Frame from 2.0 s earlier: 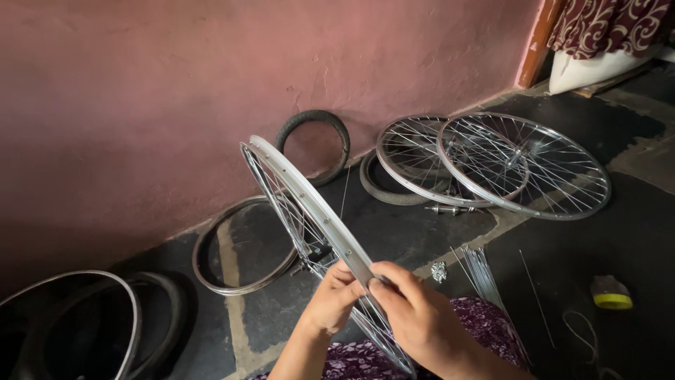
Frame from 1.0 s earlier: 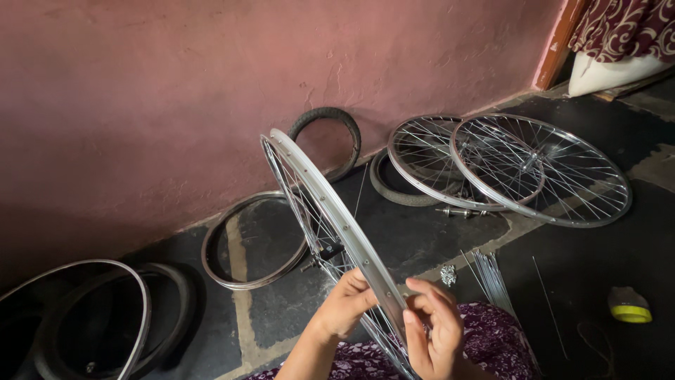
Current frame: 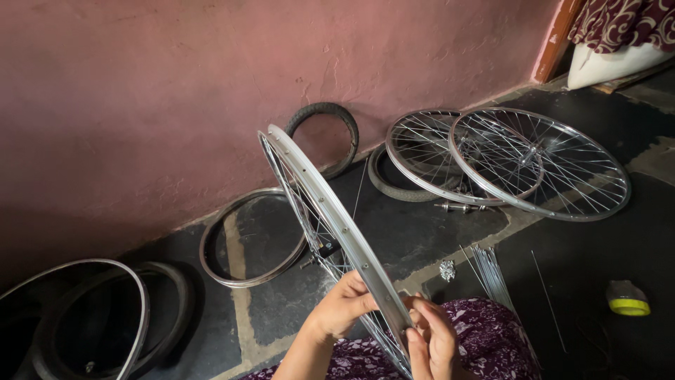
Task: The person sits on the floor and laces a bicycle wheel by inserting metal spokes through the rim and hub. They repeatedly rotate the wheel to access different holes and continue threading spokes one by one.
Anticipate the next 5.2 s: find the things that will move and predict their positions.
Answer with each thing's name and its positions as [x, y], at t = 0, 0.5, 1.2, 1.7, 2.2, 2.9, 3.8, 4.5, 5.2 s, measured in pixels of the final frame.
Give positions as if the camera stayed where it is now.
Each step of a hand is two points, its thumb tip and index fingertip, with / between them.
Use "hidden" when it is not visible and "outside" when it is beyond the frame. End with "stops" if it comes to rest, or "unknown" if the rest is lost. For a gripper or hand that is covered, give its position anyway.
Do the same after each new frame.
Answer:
partly laced silver bicycle wheel with black hub: [331, 249] [330, 250] [332, 251] [329, 258] [327, 257] [327, 262] [333, 264] [330, 262] [327, 261]
left hand: [380, 298]/[388, 291] [383, 301]/[392, 296] [381, 301]/[391, 301] [377, 308]/[388, 302] [376, 307]/[383, 303] [395, 349]/[394, 339] [403, 355]/[407, 353] [398, 336]/[393, 335] [384, 316]/[396, 295]
right hand: [412, 330]/[426, 306] [413, 335]/[422, 309] [354, 279]/[341, 259] [357, 231]/[353, 223] [329, 240]/[328, 238] [338, 236]/[345, 244] [342, 236]/[349, 245] [340, 235]/[347, 244] [335, 237]/[344, 246]

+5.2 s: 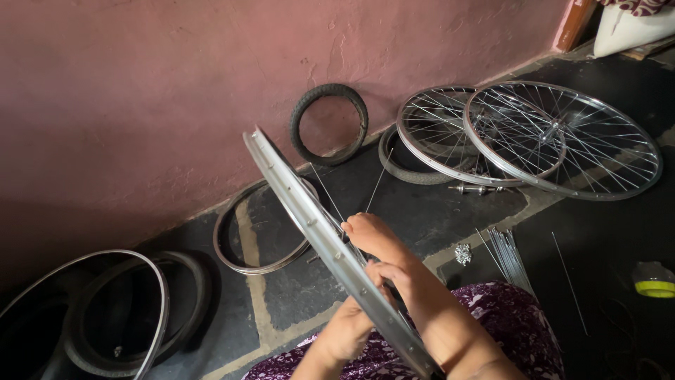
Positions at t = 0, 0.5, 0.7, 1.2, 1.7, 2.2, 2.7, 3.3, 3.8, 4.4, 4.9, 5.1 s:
partly laced silver bicycle wheel with black hub: [335, 248] [339, 227] [321, 226] [303, 217] [316, 205] [309, 210] [320, 222] [321, 225] [310, 233] [311, 223] [307, 228] [295, 227]
left hand: [390, 304]/[402, 283] [415, 308]/[388, 251] [306, 310]/[305, 257] [236, 296]/[234, 268] [253, 256]/[258, 222] [263, 281]/[265, 235] [281, 318]/[283, 257] [281, 340]/[278, 284] [297, 354]/[266, 315] [272, 300]/[286, 247] [256, 335]/[267, 304] [227, 323]/[243, 305]
right hand: [344, 223]/[353, 231] [369, 220]/[365, 203] [389, 227]/[383, 212] [352, 258]/[338, 251] [350, 272]/[329, 262] [322, 219]/[308, 204] [306, 218]/[313, 222] [317, 232]/[316, 232] [309, 238]/[305, 243] [342, 237]/[331, 225] [469, 240]/[469, 241] [463, 238]/[465, 241]

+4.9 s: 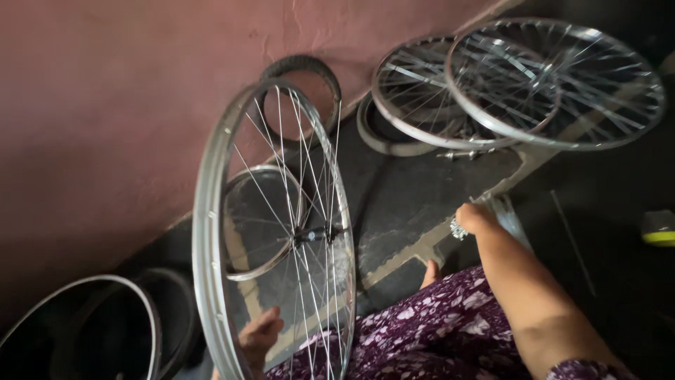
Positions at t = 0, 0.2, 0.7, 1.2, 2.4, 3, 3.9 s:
partly laced silver bicycle wheel with black hub: [290, 237] [277, 237] [273, 234] [274, 237] [316, 240] [322, 250] [319, 257]
left hand: [253, 364]/[260, 327] [220, 356]/[235, 331] [236, 377]/[220, 329] [227, 365]/[215, 321] [391, 291]/[373, 264] [377, 291]/[383, 290] [376, 302]/[383, 310]
right hand: [460, 213]/[460, 213] [455, 211]/[456, 213] [456, 223]/[453, 223] [446, 211]/[446, 214] [396, 362]/[397, 359] outside outside

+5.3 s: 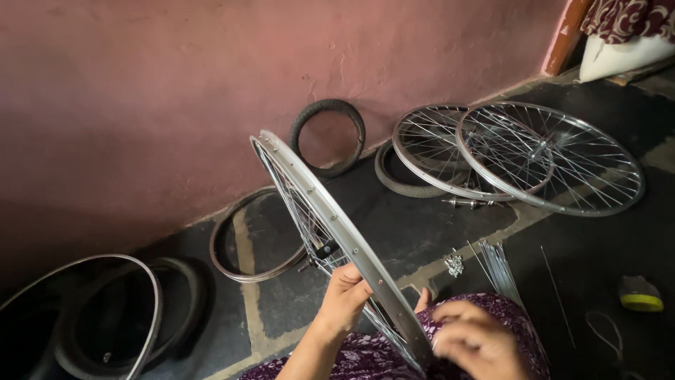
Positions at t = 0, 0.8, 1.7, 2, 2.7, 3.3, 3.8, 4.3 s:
left hand: [378, 280]/[384, 278] [381, 280]/[389, 270] [378, 277]/[384, 270] [377, 274]/[383, 266] [381, 276]/[388, 269] [377, 278]/[383, 271] [381, 278]/[388, 273] [336, 278]/[345, 267]
right hand: [434, 342]/[436, 338] [391, 289]/[385, 273] [388, 290]/[386, 274] [391, 286]/[387, 271] [390, 291]/[387, 275] [390, 296]/[388, 280] [403, 304]/[402, 279] [384, 318]/[388, 285]

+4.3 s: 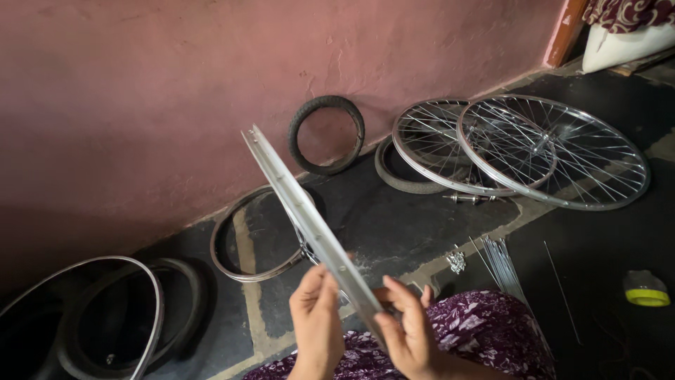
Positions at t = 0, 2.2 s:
partly laced silver bicycle wheel with black hub: [319, 241] [299, 241]
left hand: [332, 276]/[341, 264] [270, 331]/[266, 293]

